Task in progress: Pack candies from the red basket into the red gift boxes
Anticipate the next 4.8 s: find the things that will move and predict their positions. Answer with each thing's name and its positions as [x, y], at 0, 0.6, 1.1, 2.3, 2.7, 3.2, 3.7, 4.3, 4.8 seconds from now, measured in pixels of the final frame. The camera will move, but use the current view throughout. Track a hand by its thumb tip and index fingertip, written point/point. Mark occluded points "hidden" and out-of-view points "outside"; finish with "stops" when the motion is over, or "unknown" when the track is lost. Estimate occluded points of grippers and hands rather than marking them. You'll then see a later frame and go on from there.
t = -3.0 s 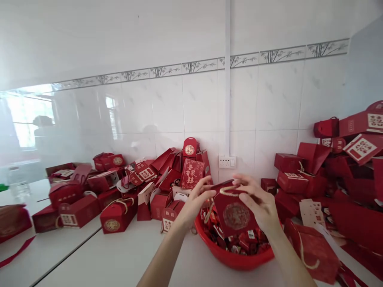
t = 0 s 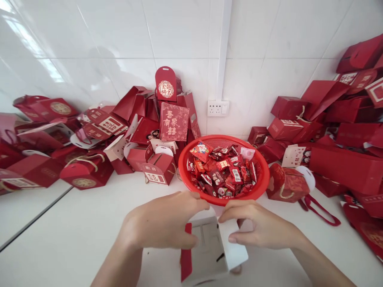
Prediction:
orange-red candy packet with colorful print: [200, 151] [200, 151] [200, 151] [208, 151] [207, 151] [208, 153] [211, 149] stops
right hand: [229, 239]/[217, 226] [233, 167]/[227, 161] [226, 177]/[217, 154] [222, 184]/[219, 184] [229, 160]/[229, 162] [236, 156]/[232, 152] [226, 180]/[218, 179] [226, 166]/[224, 162] [232, 173]/[223, 165]

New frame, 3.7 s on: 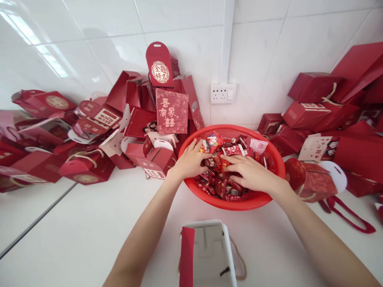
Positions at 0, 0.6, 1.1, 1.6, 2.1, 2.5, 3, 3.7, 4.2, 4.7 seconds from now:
handful of red wrapped candies: hidden hidden hidden [222, 161] [223, 156] [228, 156] [228, 156] [230, 166] [241, 150] [241, 149]
left hand: [204, 168]/[212, 160] [205, 168]/[211, 169] [209, 176]/[210, 165] [220, 162]/[211, 172] [221, 156]/[217, 167] [226, 157]/[227, 174] [229, 164]/[226, 170] [234, 172]/[226, 179] [216, 177]/[226, 179] [212, 191]/[219, 186]
right hand: [232, 176]/[222, 175] [232, 160]/[229, 156] [238, 169]/[229, 159] [231, 160]/[231, 163] [229, 164]/[227, 161] [233, 160]/[238, 163] [234, 163]/[239, 164] [231, 175]/[227, 164] [239, 153]/[243, 152] [238, 149]/[244, 148]

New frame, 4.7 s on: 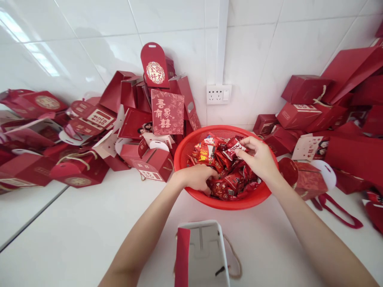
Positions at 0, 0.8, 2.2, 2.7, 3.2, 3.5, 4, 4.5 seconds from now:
handful of red wrapped candies: [236, 149] [234, 148] [234, 161] [228, 163] [234, 152] [233, 150] [238, 148] [239, 150]
left hand: [208, 192]/[215, 186] [211, 153]/[209, 144] [223, 153]/[217, 157] [222, 153]/[218, 156] [220, 184]/[224, 188] [218, 197]/[225, 188] [222, 190]/[218, 192] [222, 168]/[220, 150]
right hand: [233, 150]/[239, 148] [233, 153]/[241, 151] [227, 151]/[224, 153] [222, 157]/[223, 163] [230, 149]/[233, 151] [232, 147]/[233, 145] [236, 148]/[239, 146] [236, 148]/[237, 146]

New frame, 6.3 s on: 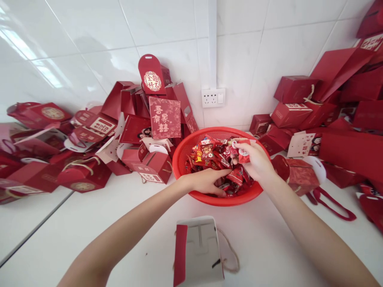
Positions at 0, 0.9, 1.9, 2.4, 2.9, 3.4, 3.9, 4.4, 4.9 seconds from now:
left hand: [227, 196]/[234, 177] [227, 157]/[221, 165] [222, 160]/[220, 169] [215, 149]/[210, 158] [221, 148]/[220, 156] [221, 183]/[229, 173] [213, 175]/[226, 167] [215, 144]/[208, 156] [209, 143]/[209, 150]
right hand: [233, 145]/[235, 142] [240, 140]/[241, 138] [238, 142]/[239, 140] [233, 143]/[236, 142] [224, 151]/[228, 151] [241, 140]/[241, 139] [243, 139]/[244, 138] [241, 139]/[241, 139] [241, 140]/[238, 139]

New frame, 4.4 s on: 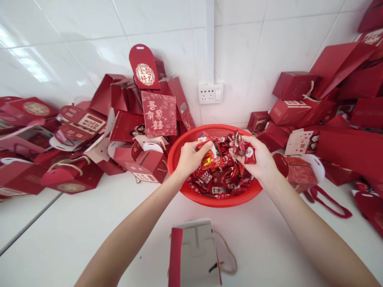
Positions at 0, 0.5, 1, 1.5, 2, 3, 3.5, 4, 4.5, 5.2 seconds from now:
handful of red wrapped candies: [243, 149] [242, 150] [245, 148] [247, 147] [247, 147] [244, 147] [244, 148] [248, 142] [240, 145] [238, 154]
red candy packet with white ends: hidden hidden hidden hidden hidden hidden [218, 140] [228, 145] [218, 151] [220, 163]
left hand: [212, 142]/[205, 155] [206, 141]/[206, 148] [207, 154]/[217, 153] [221, 166]/[217, 165] [214, 147]/[213, 152] [226, 166]/[224, 157] [219, 144]/[219, 136] [232, 149]/[228, 142] [220, 158]/[215, 138] [218, 153]/[215, 145]
right hand: [239, 137]/[239, 137] [239, 138]/[236, 137] [243, 136]/[243, 135] [246, 134]/[247, 135] [246, 135]/[246, 134] [243, 136]/[243, 136] [243, 129]/[242, 134] [231, 141]/[243, 136] [227, 147]/[233, 137] [223, 165]/[222, 149]

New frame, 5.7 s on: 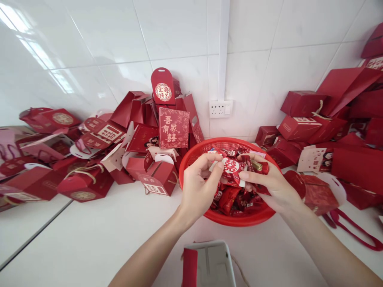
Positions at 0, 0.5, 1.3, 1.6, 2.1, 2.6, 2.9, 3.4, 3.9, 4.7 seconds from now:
handful of red wrapped candies: [255, 169] [257, 169] [262, 170] [261, 170] [260, 169] [260, 170] [257, 170] [259, 170] [259, 170] [269, 163]
left hand: [226, 162]/[223, 161] [228, 164]/[224, 165] [232, 166]/[225, 158] [233, 166]/[229, 161] [233, 168]/[230, 172] [230, 163]/[219, 184] [229, 164]/[215, 186] [234, 164]/[225, 184] [228, 158]/[213, 181] [229, 179]/[231, 161]
right hand: [238, 173]/[241, 160] [240, 171]/[243, 156] [242, 177]/[245, 155] [240, 179]/[244, 156] [241, 174]/[240, 158] [239, 178]/[242, 157] [236, 177]/[239, 159] [238, 174]/[241, 158] [236, 179]/[241, 157] [249, 165]/[254, 149]

